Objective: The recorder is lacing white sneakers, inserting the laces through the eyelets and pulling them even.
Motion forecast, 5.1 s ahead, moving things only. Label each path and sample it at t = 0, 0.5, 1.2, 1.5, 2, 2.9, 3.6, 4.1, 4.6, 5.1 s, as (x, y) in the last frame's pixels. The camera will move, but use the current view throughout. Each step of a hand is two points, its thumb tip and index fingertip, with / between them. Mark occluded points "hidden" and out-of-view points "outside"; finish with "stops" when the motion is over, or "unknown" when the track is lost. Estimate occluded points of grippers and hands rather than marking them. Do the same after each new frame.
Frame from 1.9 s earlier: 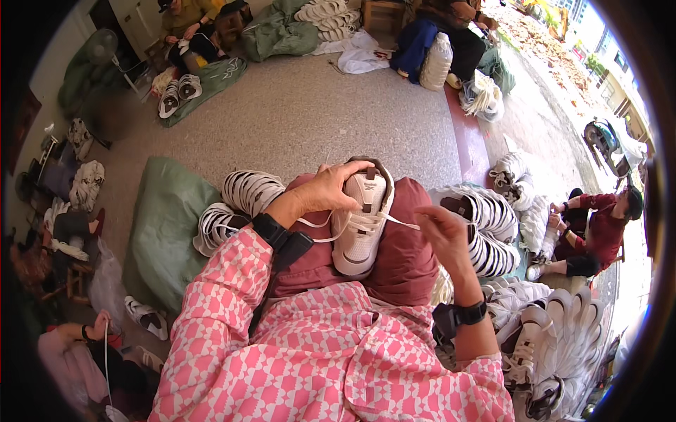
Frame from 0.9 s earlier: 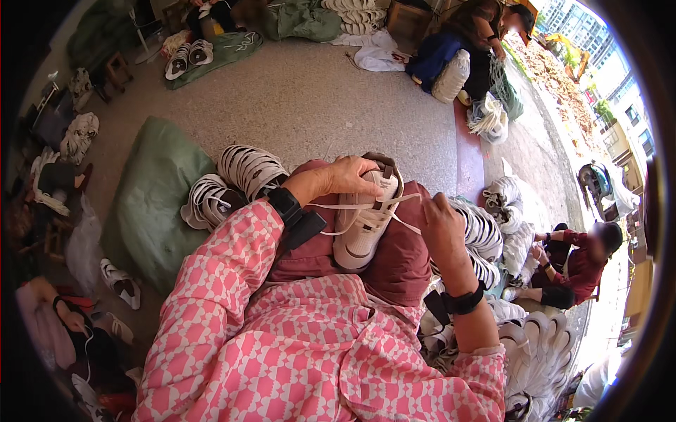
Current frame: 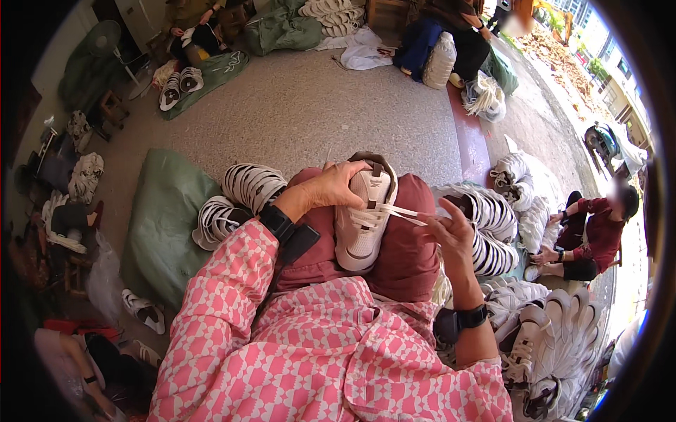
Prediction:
white shoelace: (380, 210) (380, 208) (377, 209) (372, 215) (368, 212) (365, 210) (348, 198) (362, 205) (366, 207) (367, 213)
left hand: (363, 209)/(368, 171) (360, 206)/(365, 168) (363, 206)/(366, 170) (363, 207)/(367, 173) (357, 206)/(365, 179) (359, 205)/(361, 175) (299, 178)/(292, 176) (207, 184)/(202, 185) (348, 212)/(350, 194) (362, 207)/(360, 201)
right hand: (432, 220)/(439, 199) (385, 221)/(383, 215) (386, 217)/(388, 215) (384, 215)/(384, 215) (377, 212)/(375, 210) (373, 206)/(372, 201) (366, 209)/(365, 199) (422, 216)/(421, 216) (387, 216)/(387, 211) (382, 215)/(380, 205)

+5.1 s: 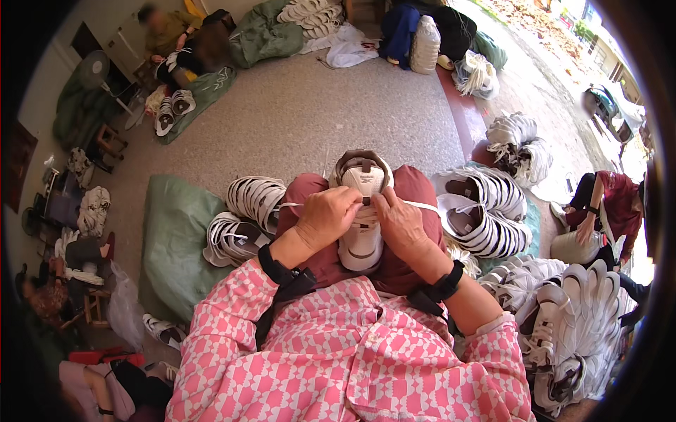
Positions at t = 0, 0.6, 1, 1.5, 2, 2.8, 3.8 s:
left hand: (359, 206)/(355, 201) (347, 206)/(345, 208) (281, 212)/(282, 221) (248, 216)/(250, 223) (219, 238)/(222, 241) (211, 185)/(215, 184) (332, 202)/(329, 206)
right hand: (381, 211)/(378, 201) (382, 203)/(387, 196) (392, 211)/(388, 208) (426, 199)/(416, 200) (513, 225)/(511, 221) (502, 205)/(498, 202) (394, 198)/(393, 207)

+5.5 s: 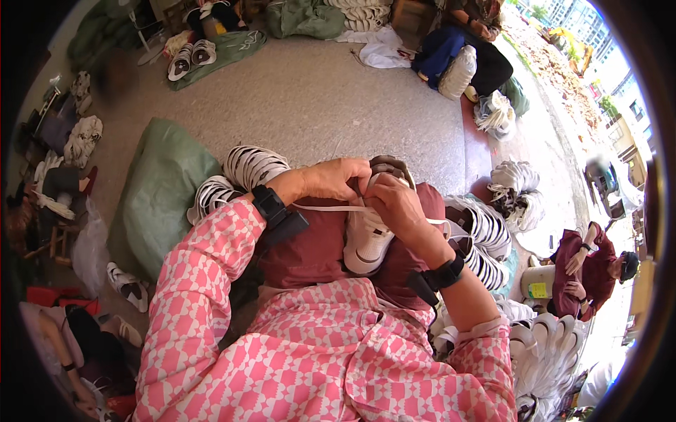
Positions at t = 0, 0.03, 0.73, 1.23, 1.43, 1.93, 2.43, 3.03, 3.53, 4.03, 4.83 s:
white shoelace: (364, 211) (364, 211) (383, 210) (388, 205) (389, 209) (388, 211) (389, 205) (384, 206) (385, 206) stops
left hand: (358, 203)/(361, 194) (358, 204)/(361, 195) (365, 208)/(363, 204) (377, 199)/(374, 196) (394, 204)/(397, 202) (394, 206)/(395, 201) (307, 95)/(301, 95) (357, 208)/(357, 199) (363, 212)/(356, 206) (354, 203)/(348, 194) (385, 196)/(381, 192)
right hand: (373, 201)/(372, 196) (373, 201)/(372, 196) (476, 176)/(474, 179) (432, 204)/(433, 186) (411, 213)/(407, 192) (407, 210)/(409, 194) (410, 209)/(407, 195) (412, 228)/(412, 220) (421, 213)/(423, 207) (415, 232)/(417, 225) (406, 224)/(409, 221)

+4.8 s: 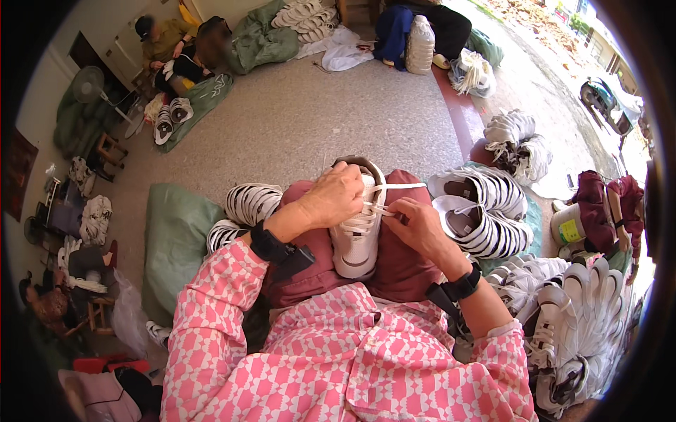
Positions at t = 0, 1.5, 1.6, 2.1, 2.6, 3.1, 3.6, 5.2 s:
left hand: (360, 198)/(356, 195) (266, 207)/(266, 210) (263, 208)/(264, 211) (247, 171)/(252, 172) (322, 173)/(323, 172) (373, 191)/(373, 191) (373, 197)/(374, 191) (372, 185)/(366, 185)
right hand: (389, 219)/(394, 215) (455, 178)/(446, 178) (454, 181)/(445, 181) (461, 174)/(451, 171) (408, 191)/(403, 200) (393, 204)/(388, 212) (394, 198)/(391, 207) (407, 190)/(404, 181)

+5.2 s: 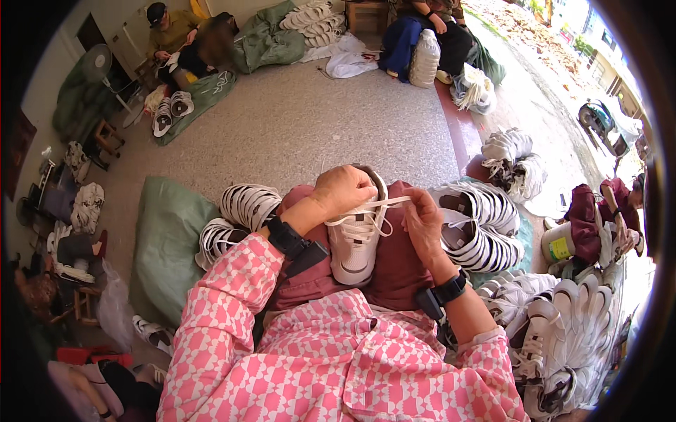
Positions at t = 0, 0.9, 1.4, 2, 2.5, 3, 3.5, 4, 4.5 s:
left hand: (373, 194)/(367, 194) (341, 192)/(336, 196) (307, 224)/(317, 208) (356, 205)/(354, 196) (323, 184)/(321, 188) (337, 192)/(343, 173) (336, 193)/(337, 177) (300, 163)/(317, 164) (283, 171)/(298, 172)
right hand: (407, 201)/(404, 193) (394, 208)/(391, 198) (396, 214)/(394, 203) (394, 214)/(393, 201) (396, 213)/(394, 201) (369, 193)/(367, 186) (351, 159)/(346, 163) (382, 192)/(375, 188) (384, 217)/(383, 215)

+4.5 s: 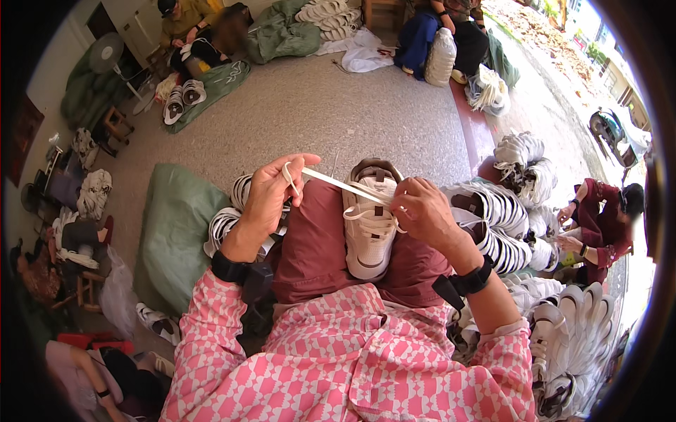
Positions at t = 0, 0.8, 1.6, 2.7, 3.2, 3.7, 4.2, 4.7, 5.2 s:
left hand: (301, 160)/(315, 163) (293, 179)/(299, 159) (339, 190)/(340, 191) (351, 200)/(358, 183) (345, 209)/(354, 189) (351, 202)/(351, 188) (366, 212)/(359, 200) (358, 208)/(349, 201) (346, 222)/(343, 208)
right hand: (399, 213)/(398, 210) (391, 210)/(389, 205) (367, 203)/(377, 192) (391, 194)/(387, 189) (367, 202)/(362, 193) (365, 201)/(362, 194) (426, 161)/(420, 162) (429, 163)/(427, 165) (409, 177)/(406, 169)

